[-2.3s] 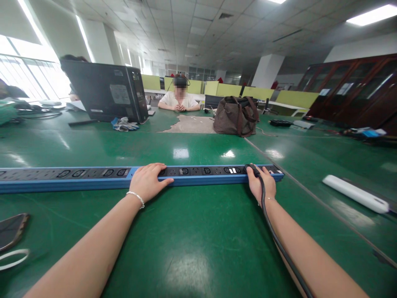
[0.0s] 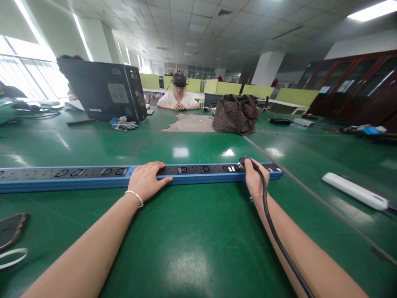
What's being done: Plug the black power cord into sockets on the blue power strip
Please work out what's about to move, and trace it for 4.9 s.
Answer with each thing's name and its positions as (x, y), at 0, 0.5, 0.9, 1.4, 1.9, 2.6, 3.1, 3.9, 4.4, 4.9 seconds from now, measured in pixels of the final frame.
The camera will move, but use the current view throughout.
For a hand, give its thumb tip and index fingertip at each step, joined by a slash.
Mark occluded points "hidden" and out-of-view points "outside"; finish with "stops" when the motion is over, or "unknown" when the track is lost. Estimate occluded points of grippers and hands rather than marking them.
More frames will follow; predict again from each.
black power cord: (267, 212) (242, 212) (231, 213) (230, 213) (230, 216) (232, 217) (232, 216) (221, 216) (180, 215) (177, 216)
right hand: (247, 160)/(244, 160) (222, 163)/(221, 158) (217, 166)/(218, 160) (217, 168)/(219, 162) (217, 168)/(219, 162) (216, 168)/(219, 161) (216, 167)/(216, 163) (202, 164)/(199, 162) (169, 163)/(174, 161) (170, 165)/(174, 162)

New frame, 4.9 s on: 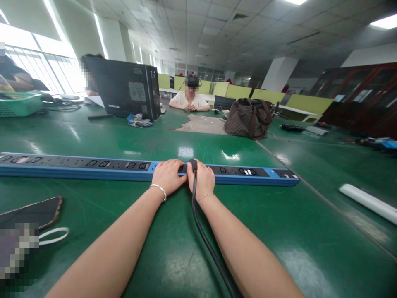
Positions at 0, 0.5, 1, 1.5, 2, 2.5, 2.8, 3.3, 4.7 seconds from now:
black power cord: (195, 213) (205, 213) (193, 213) (190, 215) (190, 214) stops
left hand: (186, 173)/(184, 166) (189, 175)/(184, 165) (185, 172)/(184, 166) (186, 171)/(184, 165) (192, 177)/(198, 164) (190, 171)/(197, 165) (189, 171)/(198, 165) (189, 170)/(191, 161) (190, 168)/(190, 163)
right hand: (190, 163)/(192, 161) (194, 161)/(193, 164) (188, 164)/(193, 160) (188, 167)/(194, 161) (196, 179)/(195, 166) (200, 178)/(196, 168) stops

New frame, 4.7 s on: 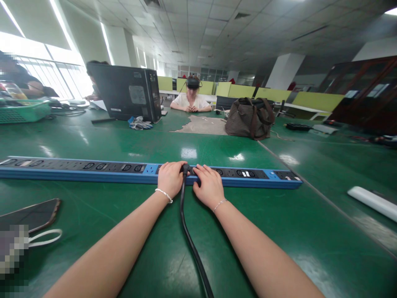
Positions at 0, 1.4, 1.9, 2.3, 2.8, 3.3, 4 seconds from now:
black power cord: (182, 215) (129, 220) (131, 220) (130, 220) (128, 225) (124, 226) (118, 229)
left hand: (185, 170)/(186, 164) (151, 171)/(151, 163) (149, 172)/(150, 164) (139, 163)/(141, 164) (151, 168)/(144, 177) unknown

